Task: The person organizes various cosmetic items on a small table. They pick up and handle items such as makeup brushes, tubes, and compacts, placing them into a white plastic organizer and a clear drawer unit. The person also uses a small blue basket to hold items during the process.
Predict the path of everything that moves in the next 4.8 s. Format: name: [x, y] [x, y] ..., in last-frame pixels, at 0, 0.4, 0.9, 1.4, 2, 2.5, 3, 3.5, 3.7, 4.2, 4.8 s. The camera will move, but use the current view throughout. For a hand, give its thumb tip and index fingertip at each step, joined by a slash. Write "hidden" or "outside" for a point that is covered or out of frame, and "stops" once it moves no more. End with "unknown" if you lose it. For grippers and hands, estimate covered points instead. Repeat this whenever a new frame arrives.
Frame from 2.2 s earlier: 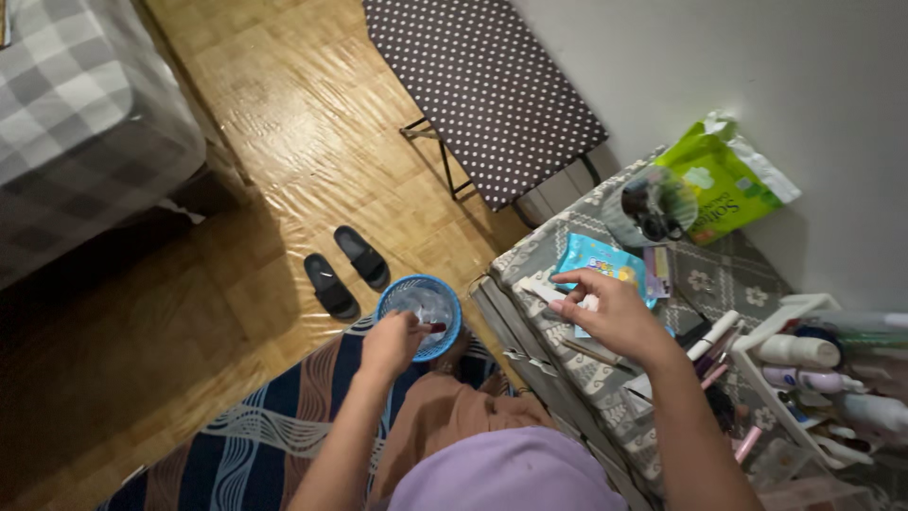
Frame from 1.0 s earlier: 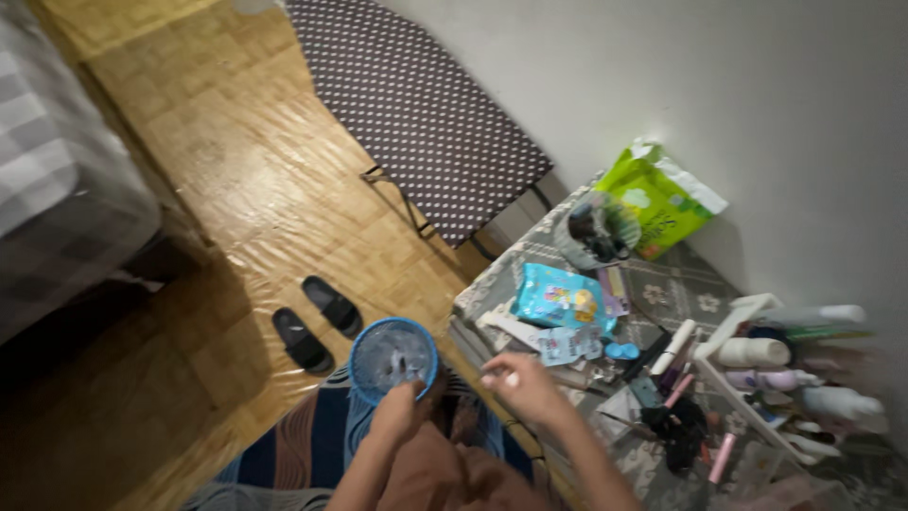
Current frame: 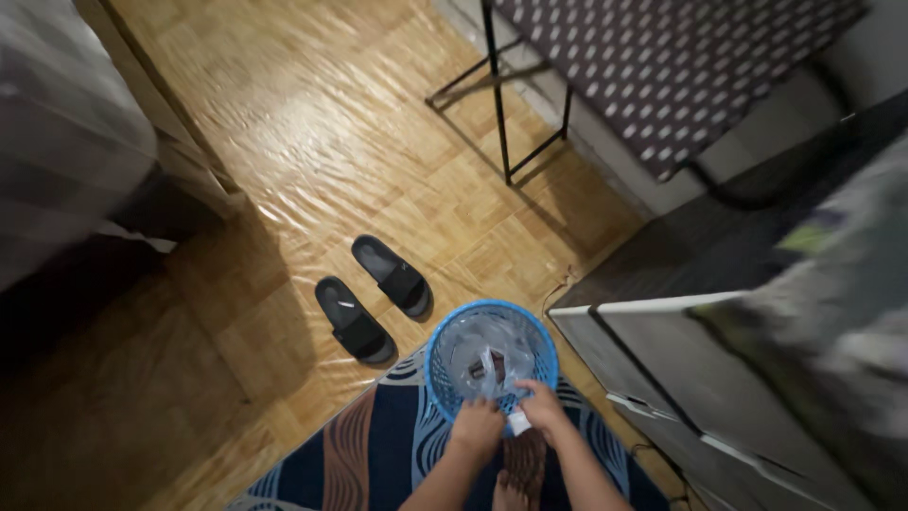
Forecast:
crumpled white wipe: [519, 422] [522, 400] hidden hidden outside outside outside outside outside outside outside
translucent plastic bin liner: [488, 358] [493, 379] [495, 374] [482, 371] [520, 354] stops
left hand: [496, 428]/[497, 421] [493, 432]/[487, 422] [458, 428]/[449, 417] [479, 449]/[478, 438] [564, 464]/[573, 456] [802, 414]/[802, 406] [834, 363]/[817, 339] outside outside outside outside
right hand: [520, 404]/[512, 383] [519, 394]/[515, 384] [550, 368]/[551, 345] [543, 394]/[539, 371] [720, 496]/[676, 474] outside outside outside outside outside outside

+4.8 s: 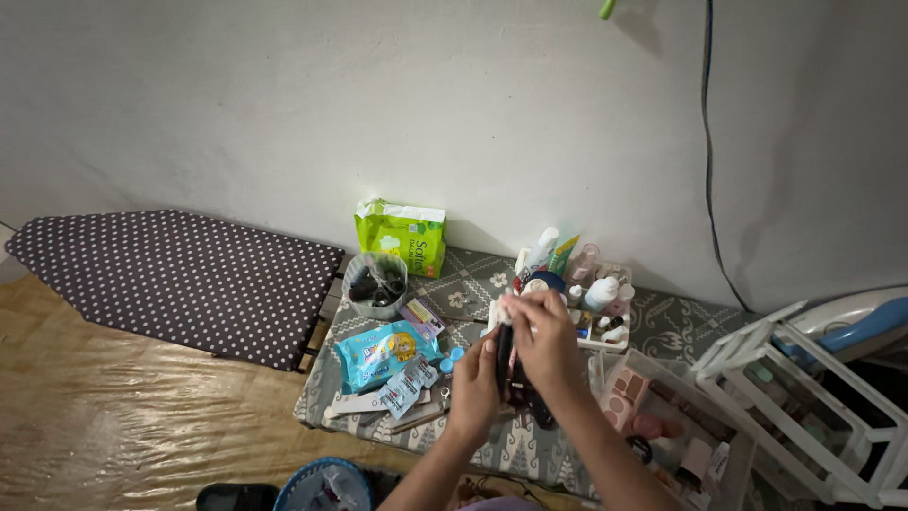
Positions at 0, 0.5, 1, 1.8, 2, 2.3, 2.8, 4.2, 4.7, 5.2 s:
crumpled white wipe: [505, 308] [479, 354] [474, 364] [513, 335] [492, 335] [488, 355] [487, 314] [429, 375] [457, 319] [479, 349]
long black cosmetic tube: [504, 352] [488, 345] [487, 342] [500, 372] [499, 351] [482, 338] [483, 356] [437, 330] [477, 367] [473, 353]
left hand: [489, 347]/[506, 337] [476, 347]/[491, 348] [467, 344]/[488, 340] [485, 371]/[499, 384] [492, 368]/[494, 366] [481, 371]/[468, 346] [492, 380]/[465, 332] [418, 342]/[445, 321] [463, 351]/[485, 335] [464, 351]/[481, 346]
right hand: [513, 312]/[508, 299] [488, 366]/[482, 355] [483, 371]/[477, 359] [530, 318]/[517, 315] [513, 335]/[509, 316] [515, 352]/[483, 356] [492, 323]/[471, 321] [426, 415]/[438, 350] [468, 299]/[474, 267] [484, 344]/[472, 323]

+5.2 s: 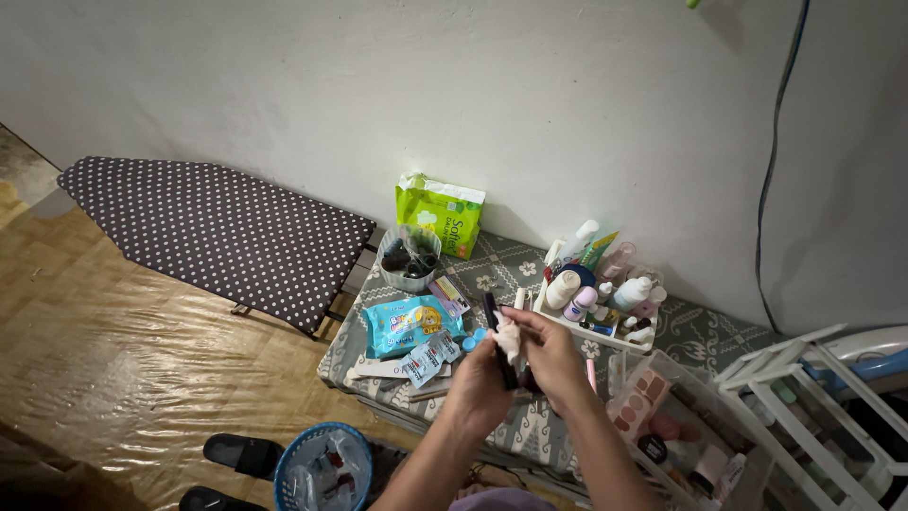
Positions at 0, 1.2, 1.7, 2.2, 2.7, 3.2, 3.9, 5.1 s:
crumpled white wipe: [506, 338] [542, 382] [560, 368] [558, 316] hidden hidden outside [572, 402]
long black cosmetic tube: [499, 341] [500, 332] [529, 340] [530, 348] [482, 324] [601, 343] [704, 446] [701, 423]
long white cosmetic tube: [519, 301] [519, 301] [519, 301] [519, 301] [519, 301] [519, 301] [519, 301] [511, 326]
left hand: [491, 338]/[508, 335] [479, 330]/[485, 321] [505, 357]/[516, 357] [541, 357]/[534, 338] [471, 329]/[499, 329] [597, 332]/[608, 325] [685, 440]/[697, 440] [514, 353]/[504, 333]
right hand: [513, 333]/[503, 311] [527, 345]/[526, 332] [542, 325]/[542, 322] [537, 305]/[535, 316] [494, 369]/[489, 332] [590, 420]/[587, 397] outside [587, 404]/[588, 386]

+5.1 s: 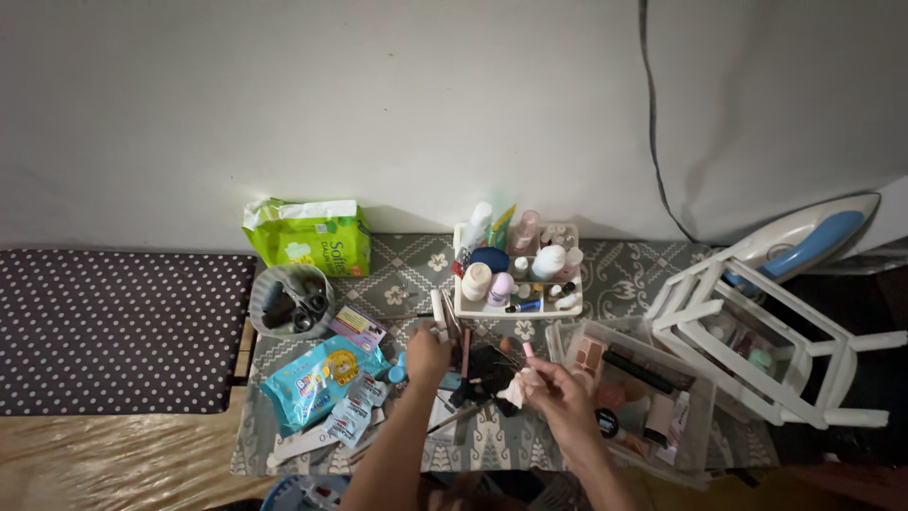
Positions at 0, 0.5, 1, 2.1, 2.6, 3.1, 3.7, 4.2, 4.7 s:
crumpled white wipe: [516, 389] [465, 354] [361, 368] [377, 415] [293, 454] [327, 392] [355, 378] [347, 445] [322, 446]
long white cosmetic tube: [440, 315] [451, 330] [383, 341] [320, 419] [311, 429] [321, 428] [354, 380] [346, 373] [316, 381]
left hand: [451, 343]/[435, 326] [437, 339]/[450, 327] [373, 383]/[383, 354] [312, 427]/[310, 412] [286, 405]/[315, 402] [283, 394]/[323, 366] [339, 374]/[388, 347] [319, 348]/[342, 335] [290, 371]/[322, 369]
right hand: [530, 387]/[528, 365] [464, 367]/[461, 347] [372, 380]/[357, 365] [359, 369]/[338, 379] [293, 471]/[277, 451] [335, 412]/[328, 385] [359, 394]/[336, 374] [350, 462]/[334, 436] [333, 473]/[318, 419]

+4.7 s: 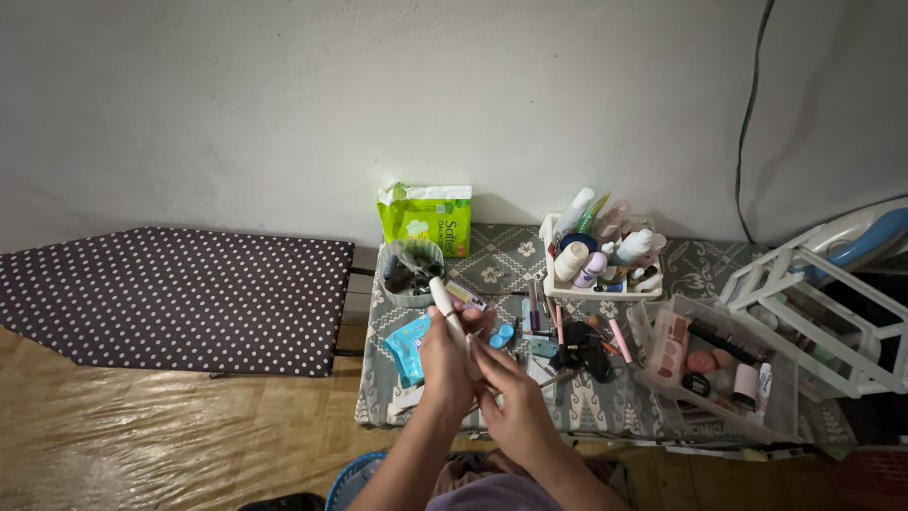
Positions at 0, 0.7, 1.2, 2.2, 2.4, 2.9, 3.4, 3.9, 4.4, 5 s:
crumpled white wipe: [475, 363] [606, 415] [668, 439] outside outside outside [694, 458] [666, 426] [670, 427] [595, 360]
long white cosmetic tube: [453, 321] [491, 356] [527, 353] [673, 339] hidden hidden hidden hidden hidden hidden
clear plastic drawer with makeup: [718, 368] [718, 368] [718, 368] [831, 455] [836, 470] [801, 449] [725, 379] [679, 358] [680, 352] [705, 350]
left hand: [430, 312]/[457, 312] [502, 359]/[498, 345] [522, 345]/[527, 342] [673, 357]/[666, 340] [695, 377]/[691, 363] [660, 378]/[671, 377] [594, 330]/[598, 328] [569, 335]/[575, 323] [566, 337]/[570, 330] [571, 352]/[568, 334]
right hand: [482, 388]/[474, 339] [495, 387]/[486, 382] [704, 412]/[680, 406] outside/[769, 495] outside outside/[761, 506] [714, 444]/[697, 433] [689, 415]/[674, 410] [696, 406]/[676, 399] [577, 357]/[581, 349]

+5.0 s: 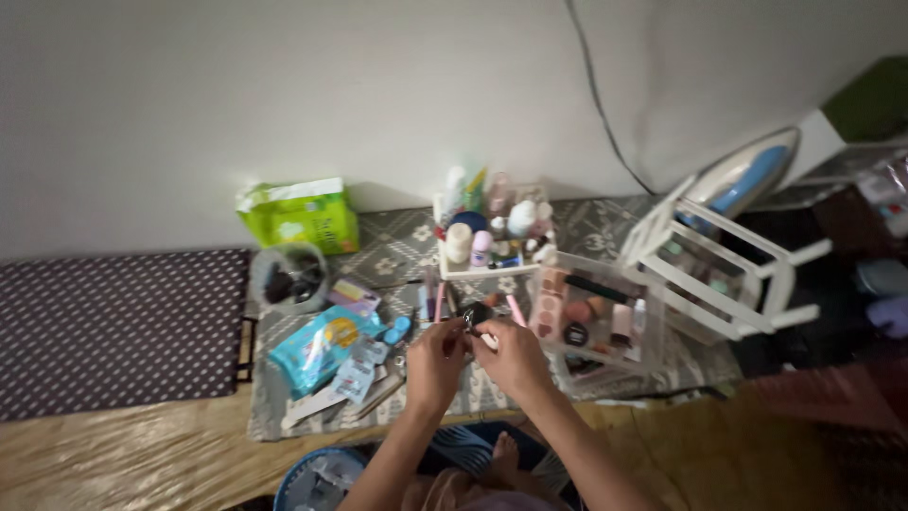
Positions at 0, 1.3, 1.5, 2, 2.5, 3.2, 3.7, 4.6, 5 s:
crumpled white wipe: [490, 341] [465, 420] [501, 436] [593, 381] [623, 394] [635, 397] [600, 386] [525, 365] [495, 357]
clear plastic drawer with makeup: [596, 314] [596, 314] [596, 314] [592, 314] [633, 315] [641, 319] [596, 324] stops
small metal clip: [467, 322] [450, 376] [487, 385] [522, 391] hidden hidden hidden hidden hidden
left hand: [462, 338]/[458, 320] [441, 395]/[451, 380] [475, 406]/[484, 397] [520, 399]/[518, 394] [527, 368]/[531, 361] [559, 360]/[557, 349] [455, 362]/[456, 356] outside/[385, 507] outside
right hand: [470, 341]/[477, 332] [448, 384]/[449, 400] [477, 390]/[479, 408] [611, 346]/[588, 351] [635, 374]/[619, 363] [647, 378]/[629, 368] [603, 367]/[594, 361] [525, 335]/[513, 334] [494, 331]/[479, 335]

